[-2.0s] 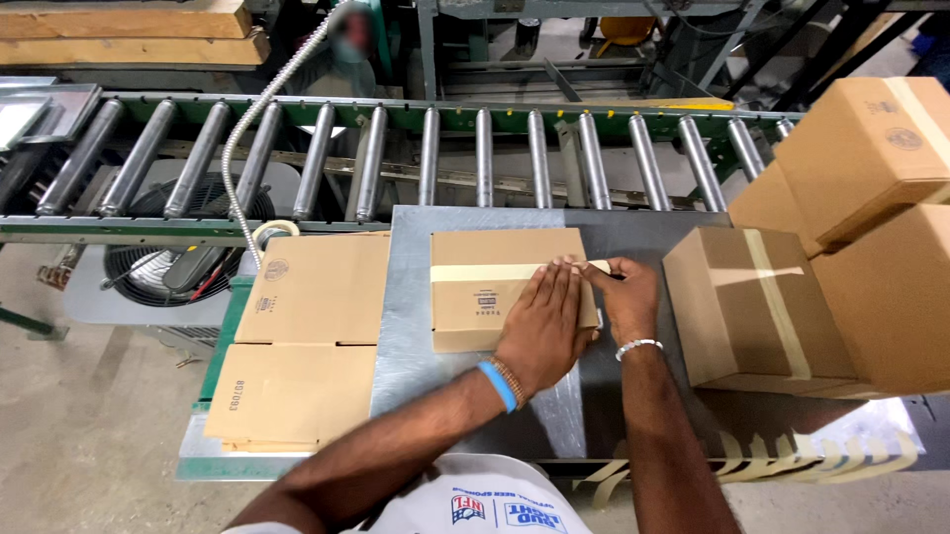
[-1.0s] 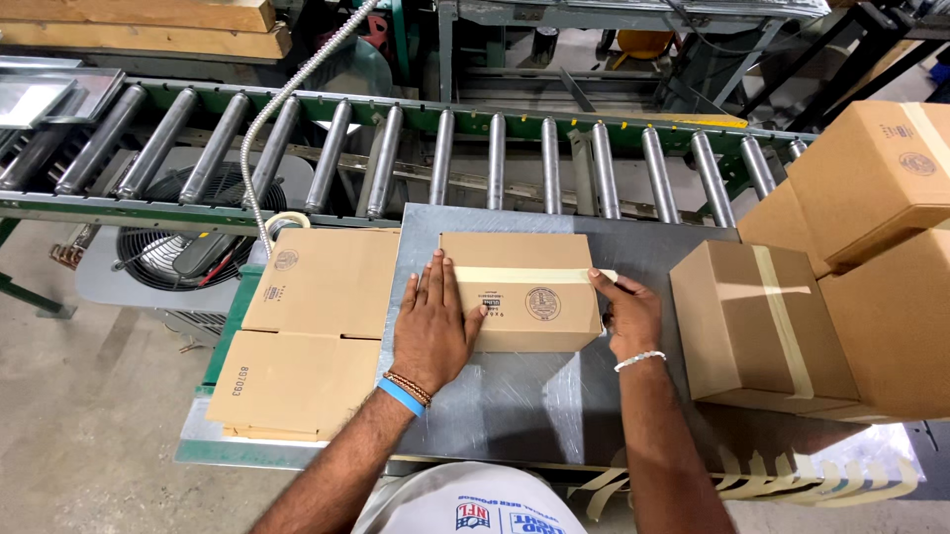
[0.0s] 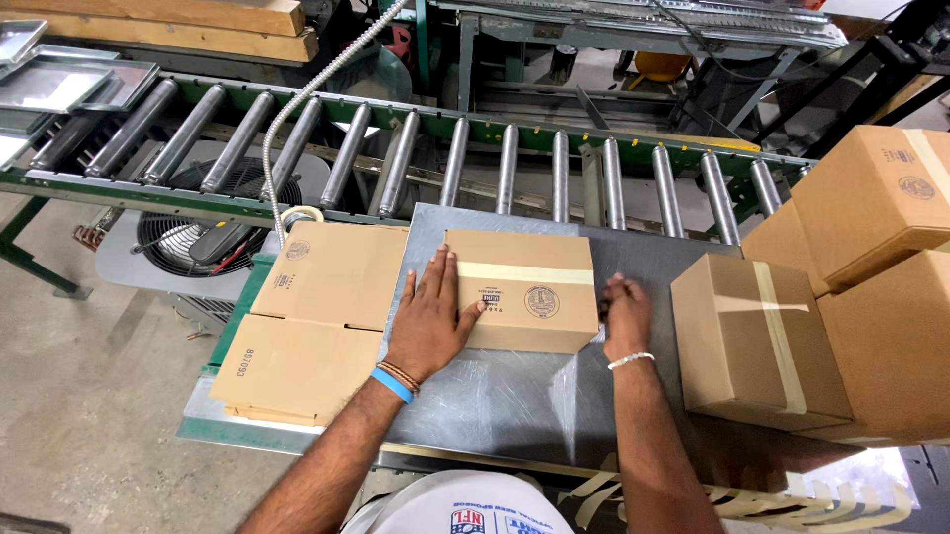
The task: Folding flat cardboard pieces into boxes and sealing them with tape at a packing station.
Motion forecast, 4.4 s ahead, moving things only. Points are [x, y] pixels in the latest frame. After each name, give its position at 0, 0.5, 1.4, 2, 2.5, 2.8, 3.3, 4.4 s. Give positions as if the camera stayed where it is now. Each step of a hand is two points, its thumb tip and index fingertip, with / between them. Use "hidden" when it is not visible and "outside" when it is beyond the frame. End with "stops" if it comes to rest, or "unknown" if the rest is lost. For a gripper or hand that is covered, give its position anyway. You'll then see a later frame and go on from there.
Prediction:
small taped cardboard box: [520, 289] [528, 289] [517, 349] [517, 339] [518, 351] [571, 324] [786, 320] [792, 333]
strip of masking tape: [522, 273] [525, 306] hidden hidden hidden hidden hidden hidden
left hand: [485, 301]/[452, 257] [461, 329]/[451, 270] [448, 342]/[433, 318] [453, 333]/[432, 324] [486, 341]/[424, 324] [547, 302]/[468, 264] [769, 264]/[690, 203] [762, 337]/[709, 270]
right hand: [614, 279]/[605, 281] [650, 280]/[617, 286] [604, 375]/[623, 346] [601, 350]/[635, 302] [579, 375]/[605, 321] [617, 395]/[672, 333] [803, 416]/[898, 374] [745, 390]/[823, 382]

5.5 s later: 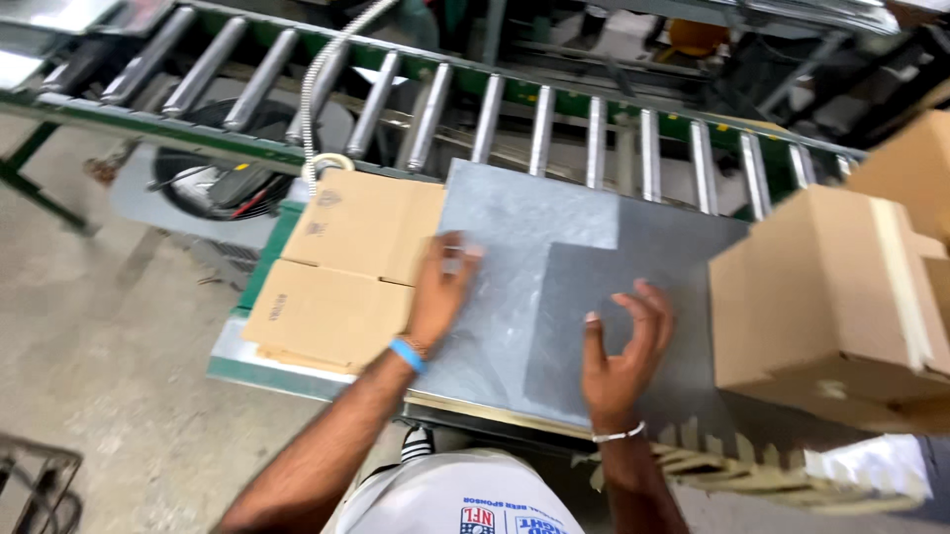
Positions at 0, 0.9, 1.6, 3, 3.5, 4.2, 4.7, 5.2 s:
folding cardboard box with printed logos: [349, 273] [352, 276] [327, 251] [608, 290] [609, 278] [591, 282] [587, 277] [576, 276]
left hand: [475, 249]/[461, 237] [279, 294]/[257, 297] [209, 256]/[202, 256] [470, 254]/[451, 250] [517, 247]/[494, 225] [529, 281]/[532, 279] [516, 275]/[492, 216] [523, 252]/[539, 218]
right hand: [595, 315]/[616, 300] [516, 341]/[516, 330] [553, 347]/[553, 340] [710, 309]/[723, 268] [722, 316]/[749, 265] [639, 324]/[687, 261] [618, 311]/[711, 213] [625, 288]/[660, 248]

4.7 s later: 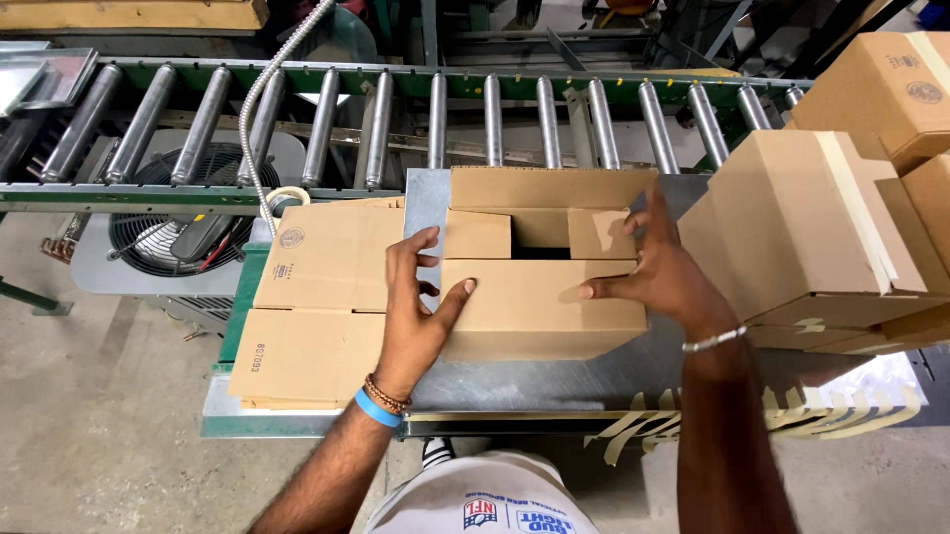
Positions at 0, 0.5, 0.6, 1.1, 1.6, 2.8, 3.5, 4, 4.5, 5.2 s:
strip of masking tape: hidden hidden hidden hidden hidden [613, 444] [610, 469] [743, 461] [769, 464] [475, 329]
left hand: [472, 285]/[437, 231] [473, 261]/[482, 224] [487, 280]/[482, 235] [499, 320]/[482, 239] [496, 332]/[480, 244] stops
right hand: [581, 298]/[653, 184] [583, 274]/[611, 226] [580, 272]/[606, 228] [571, 268]/[604, 213] [686, 368]/[689, 371] [580, 451]/[594, 465] outside [834, 504]/outside [822, 470]/[849, 477] [522, 236]/[533, 247]

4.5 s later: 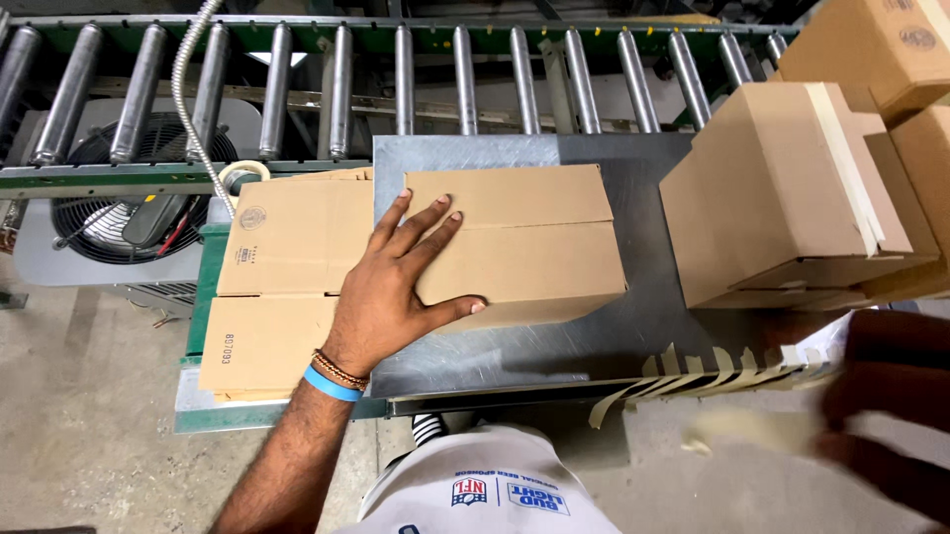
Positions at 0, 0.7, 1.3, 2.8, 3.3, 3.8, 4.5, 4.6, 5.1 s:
strip of masking tape: [757, 432] [452, 309] [450, 263] [487, 203] [492, 215] stops
left hand: [481, 307]/[459, 217] [478, 306]/[461, 216] [405, 311]/[467, 303] [385, 214]/[385, 214] [400, 215]/[401, 217] [407, 216]/[406, 219] [416, 218]/[408, 216] [417, 219]/[410, 217] [410, 212]/[390, 218]
right hand: [811, 437]/[836, 442] [498, 206]/[510, 217] [513, 196]/[520, 207] [591, 145]/[608, 187] [591, 142]/[614, 186] [587, 143]/[612, 185] stops

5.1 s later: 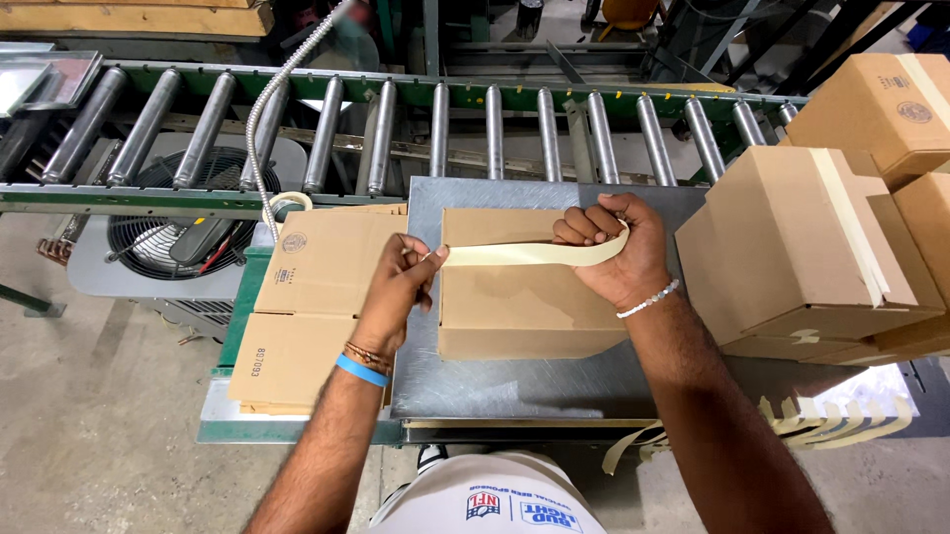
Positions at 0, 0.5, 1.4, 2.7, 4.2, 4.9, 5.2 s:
strip of masking tape: [522, 254] [522, 256] [524, 259] [536, 263] [530, 271] stops
left hand: [445, 248]/[425, 253] [436, 254]/[427, 270] [471, 278]/[470, 231] [473, 286]/[471, 242] [598, 340]/[544, 266] [506, 310]/[454, 254] [503, 310]/[451, 253]
right hand: [605, 199]/[627, 233] [600, 200]/[625, 235] [605, 197]/[623, 228] [632, 263]/[649, 278] [628, 267]/[627, 281] [615, 263]/[623, 292] [616, 262]/[595, 308]

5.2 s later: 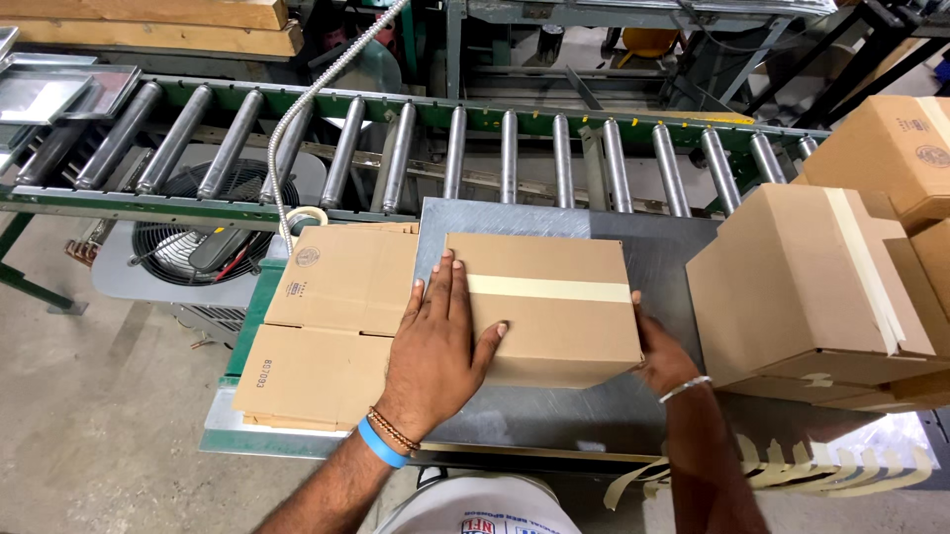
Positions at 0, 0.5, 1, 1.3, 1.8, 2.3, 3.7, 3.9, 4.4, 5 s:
folding cardboard box with printed logos: [540, 307] [541, 306] [544, 285] [543, 277] [528, 317] [520, 321] [514, 333] [511, 334] [512, 322] [514, 317]
strip of masking tape: [542, 289] [537, 288] [535, 327] hidden hidden hidden hidden hidden hidden hidden
left hand: [508, 324]/[460, 265] [491, 313]/[446, 290] [452, 343]/[449, 270] [403, 326]/[423, 269] [423, 327]/[424, 311] [459, 348]/[439, 277] [469, 323]/[419, 270] [480, 344]/[485, 304] [495, 384]/[486, 311] [496, 377]/[488, 307]
right hand: [626, 282]/[602, 328] [650, 292]/[630, 311] [715, 298]/[668, 287] [691, 341]/[646, 317] [666, 368]/[632, 356] [570, 365]/[544, 362] [559, 348]/[563, 316] [554, 347]/[564, 316] [621, 340]/[623, 316] [650, 502]/[650, 496]

